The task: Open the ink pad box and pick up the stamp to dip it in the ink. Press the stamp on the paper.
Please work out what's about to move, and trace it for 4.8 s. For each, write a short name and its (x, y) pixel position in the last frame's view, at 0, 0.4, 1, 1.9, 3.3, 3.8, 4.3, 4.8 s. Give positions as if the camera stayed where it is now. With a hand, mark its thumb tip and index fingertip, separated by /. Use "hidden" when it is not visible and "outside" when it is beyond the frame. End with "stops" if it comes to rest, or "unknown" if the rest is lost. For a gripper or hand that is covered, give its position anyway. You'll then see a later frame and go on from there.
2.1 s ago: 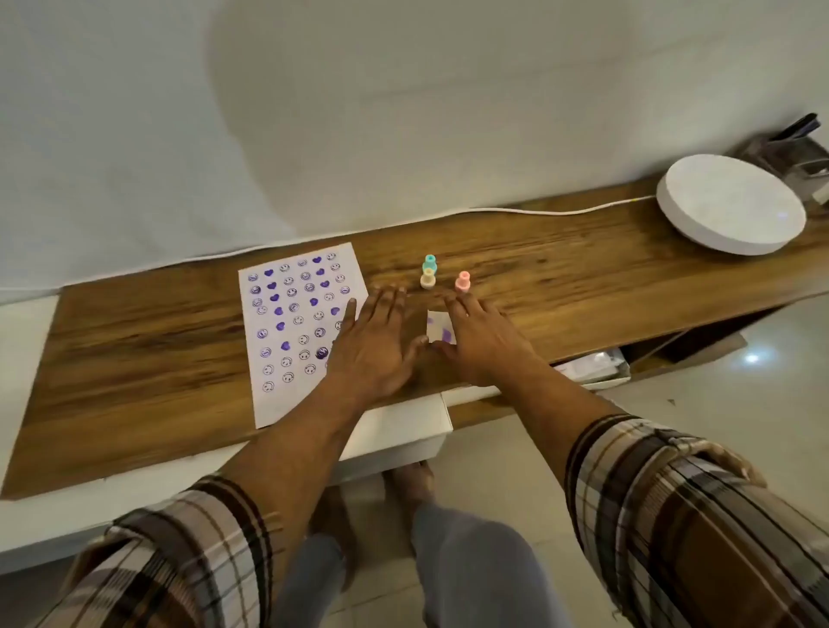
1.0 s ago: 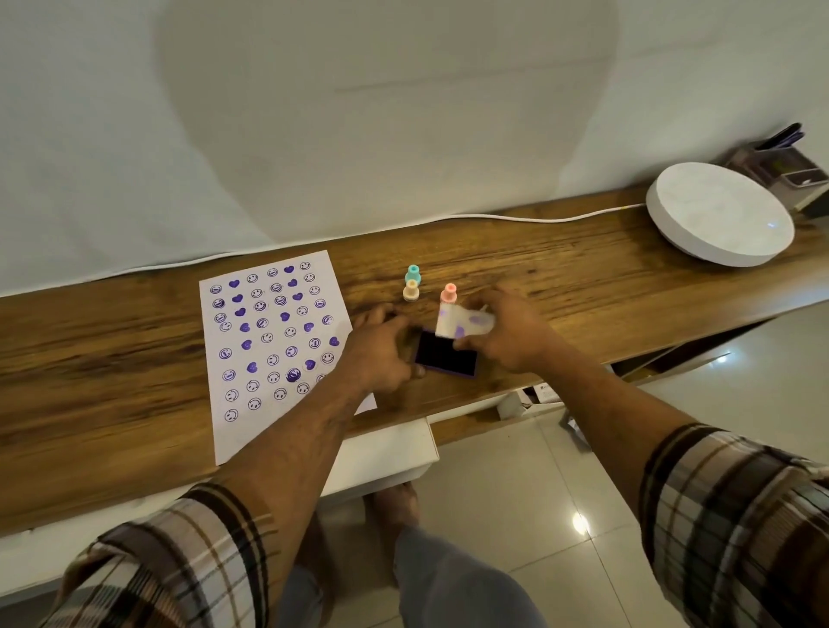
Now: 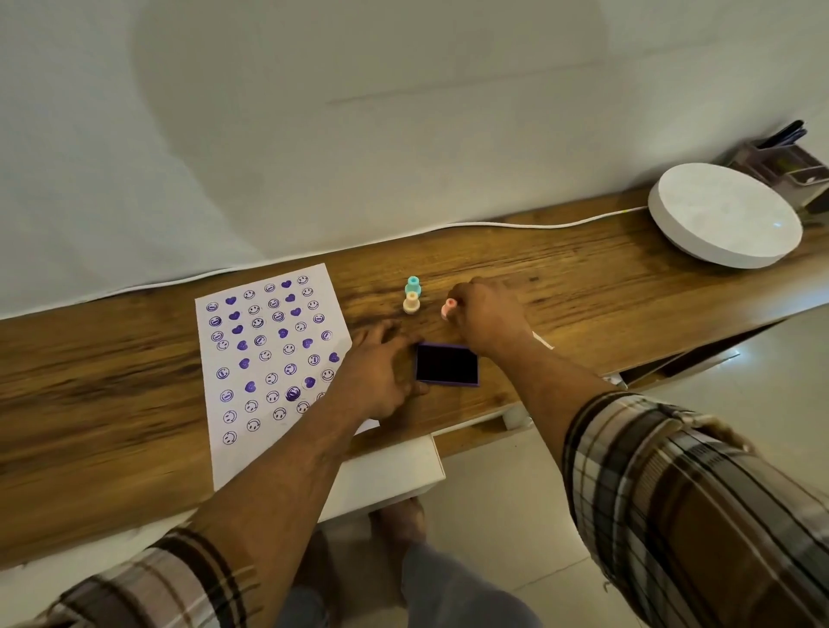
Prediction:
small pink stamp: (449, 308) (432, 307) (442, 315) (445, 358) (332, 387) (338, 377) (346, 365) (353, 352)
small pale stamp cap: (446, 315) (421, 308) (427, 316) (391, 351) (260, 367) (265, 365) (271, 363) (276, 361)
left hand: (426, 385)/(417, 332) (425, 325)/(412, 285) (426, 321)/(422, 304) (380, 360)/(384, 341) (258, 380)/(253, 359) (260, 382)/(253, 361) (260, 385)/(255, 364) (281, 374)/(279, 356)
right hand: (454, 310)/(454, 297) (431, 307)/(434, 299) (441, 318)/(440, 303) (454, 371)/(437, 342) (339, 383)/(341, 367) (334, 391)/(323, 376) (338, 396)/(322, 378) (354, 353)/(356, 339)

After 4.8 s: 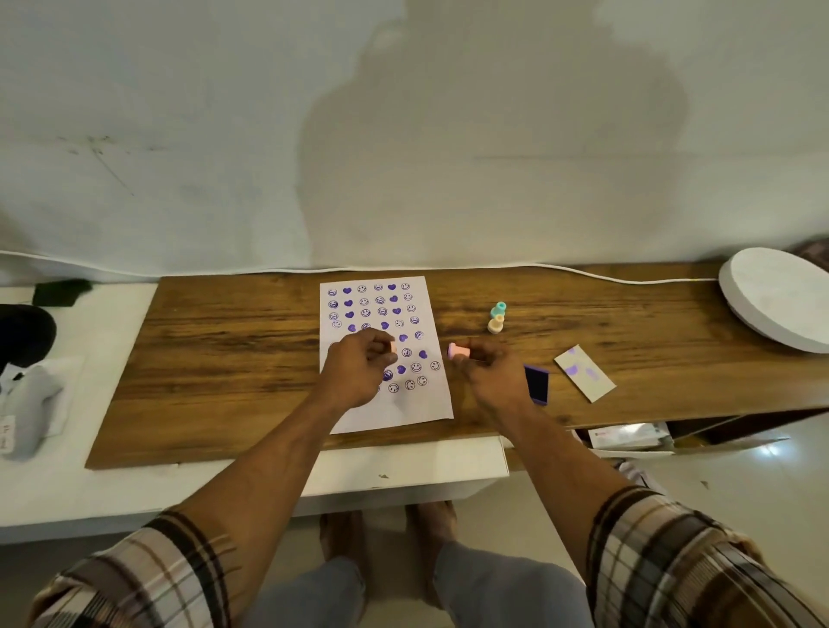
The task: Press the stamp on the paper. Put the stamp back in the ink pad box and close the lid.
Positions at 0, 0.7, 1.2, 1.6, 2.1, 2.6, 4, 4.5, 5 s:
white ink-stained pad lid: (584, 373) (584, 373) (584, 373) (584, 373) (584, 373) (584, 373) (521, 377) (521, 378) (527, 381)
small pink stamp: (459, 352) (463, 336) (466, 336) (469, 340) (535, 340) (522, 334) stops
small pale stamp cap: (394, 347) (439, 334) (452, 335) (457, 338) (526, 343) stops
left hand: (393, 359)/(393, 344) (437, 343)/(437, 328) (449, 343)/(447, 327) (454, 347)/(454, 330) (472, 390)/(462, 360) (486, 400)/(475, 360) (479, 395)/(472, 351) (482, 397)/(472, 346) (418, 350)/(400, 328)
right hand: (455, 354)/(457, 343) (459, 345)/(460, 326) (467, 345)/(463, 326) (472, 348)/(465, 330) (527, 340)/(529, 335) (522, 345)/(523, 322) (519, 391)/(513, 347) (518, 392)/(509, 352) (454, 355)/(460, 333)

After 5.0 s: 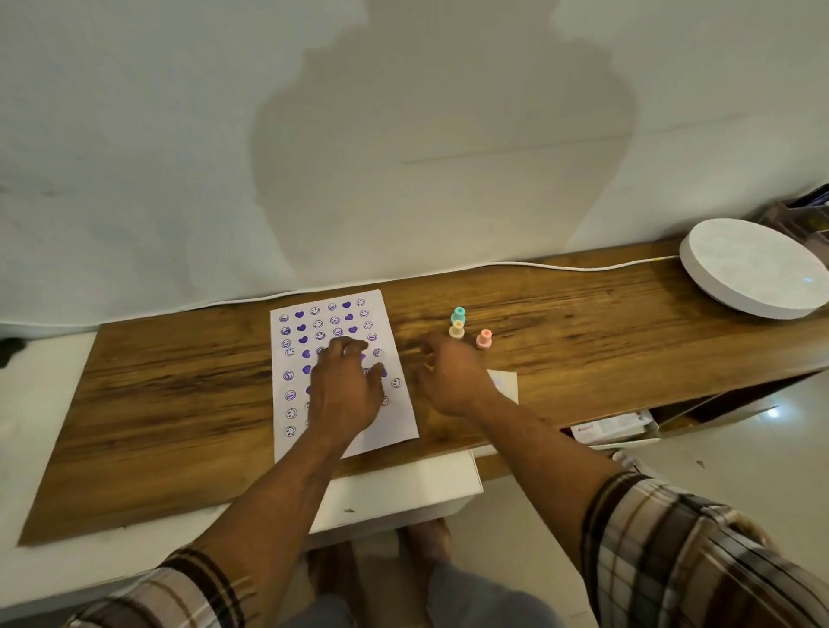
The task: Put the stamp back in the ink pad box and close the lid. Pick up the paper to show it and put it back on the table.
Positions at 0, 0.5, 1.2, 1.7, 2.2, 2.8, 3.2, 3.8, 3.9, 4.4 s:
paper sheet with purple stamp prints: (338, 373) (336, 371) (304, 277) hidden hidden hidden hidden hidden hidden (242, 305)
left hand: (372, 370)/(352, 349) (293, 372)/(276, 370) (227, 274)/(230, 265) unknown
right hand: (409, 371)/(414, 346) (366, 382)/(378, 357) (406, 268)/(404, 267) unknown

